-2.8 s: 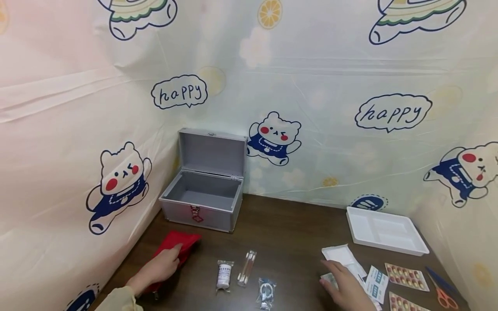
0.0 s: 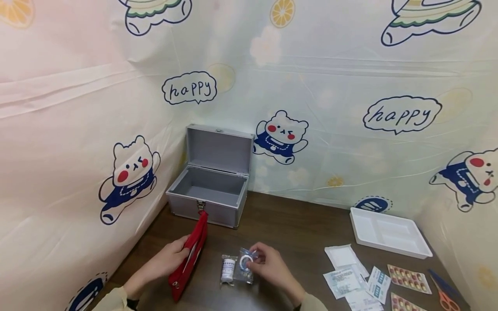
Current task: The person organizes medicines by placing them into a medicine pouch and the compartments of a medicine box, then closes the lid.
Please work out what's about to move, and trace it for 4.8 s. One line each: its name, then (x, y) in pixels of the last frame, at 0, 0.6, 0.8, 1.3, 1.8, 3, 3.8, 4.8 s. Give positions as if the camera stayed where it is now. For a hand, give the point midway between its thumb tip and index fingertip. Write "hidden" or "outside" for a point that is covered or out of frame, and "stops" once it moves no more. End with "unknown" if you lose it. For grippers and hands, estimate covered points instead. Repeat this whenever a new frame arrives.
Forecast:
tape roll in clear wrapper: (247, 263) (209, 246) (201, 247) (202, 248) (205, 251) hidden hidden hidden
left hand: (184, 244) (186, 245) (186, 245) (184, 245) (184, 245) (181, 247) (175, 259) (175, 261)
right hand: (240, 262) (204, 244) (197, 244) (196, 244) (199, 244) (220, 238) (240, 260) (258, 265)

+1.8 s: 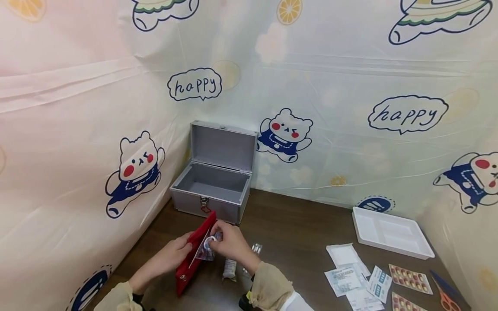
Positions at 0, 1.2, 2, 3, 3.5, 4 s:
packet of cotton swabs: (254, 256) (254, 256) (251, 262) (261, 263) (264, 250) (247, 249)
left hand: (188, 240) (185, 243) (178, 253) (179, 255) (181, 256) (183, 255)
right hand: (203, 240) (223, 234) (242, 256) (260, 261) (256, 253) (239, 247)

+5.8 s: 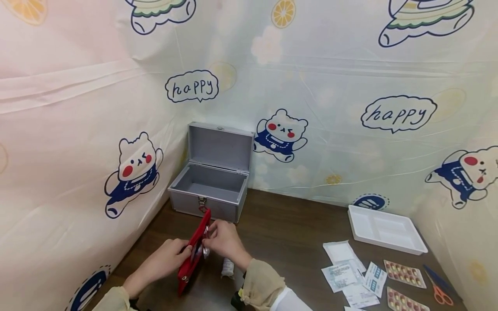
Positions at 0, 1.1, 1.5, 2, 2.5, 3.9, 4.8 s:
wrapped white bandage roll: (228, 266) (228, 266) (228, 266) (228, 266) (229, 265) (231, 255) (203, 237)
right hand: (198, 238) (207, 234) (223, 240) (227, 254) (223, 264) (224, 254) (198, 234)

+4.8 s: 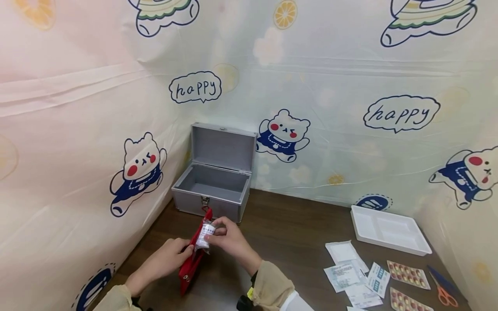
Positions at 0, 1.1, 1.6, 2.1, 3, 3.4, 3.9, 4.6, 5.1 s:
red first aid pouch: (194, 256) (197, 256) (195, 256) (192, 254) (190, 253) (190, 250) (187, 247) (189, 247) (191, 246)
wrapped white bandage roll: (205, 236) (207, 241) (202, 243) (197, 245) (192, 248) stops
left hand: (187, 253) (185, 253) (183, 251) (180, 247) (176, 246) (176, 248) (175, 258) (174, 265) (175, 267)
right hand: (201, 233) (201, 240) (195, 240) (192, 240) (190, 241) (174, 276) (167, 281) (169, 272) (172, 270)

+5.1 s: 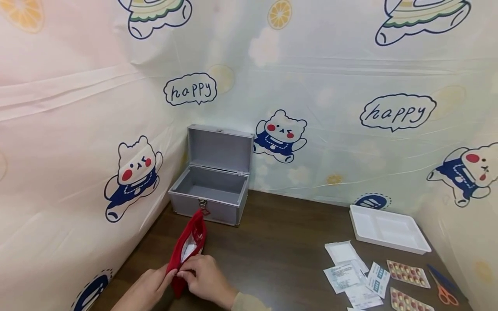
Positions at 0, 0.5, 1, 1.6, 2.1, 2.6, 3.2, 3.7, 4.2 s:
red first aid pouch: (188, 250) (187, 251) (185, 254) (184, 256) (184, 257) (185, 257) stops
left hand: (172, 272) (169, 277) (167, 281) (164, 282) (162, 282) (161, 283) (160, 284) (158, 286) (162, 287)
right hand: (169, 275) (169, 273) (172, 270) (177, 261) (183, 253) (187, 247) (192, 238) (201, 226) (203, 224)

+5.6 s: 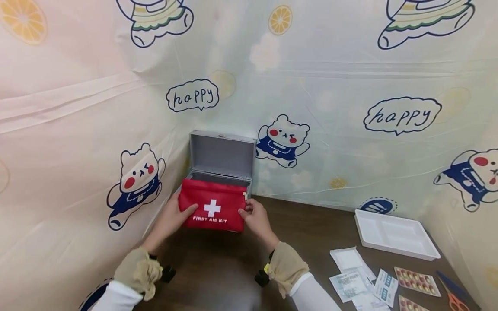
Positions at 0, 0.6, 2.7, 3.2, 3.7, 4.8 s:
red first aid pouch: (212, 206) (220, 189) (217, 202) stops
white compartment tray: (396, 234) (396, 234) (396, 234) (396, 229) (387, 231) (319, 219)
left hand: (183, 198) (196, 176) (324, 227) (357, 233) (356, 243) (282, 219)
right hand: (232, 209) (233, 187) (404, 235) unknown

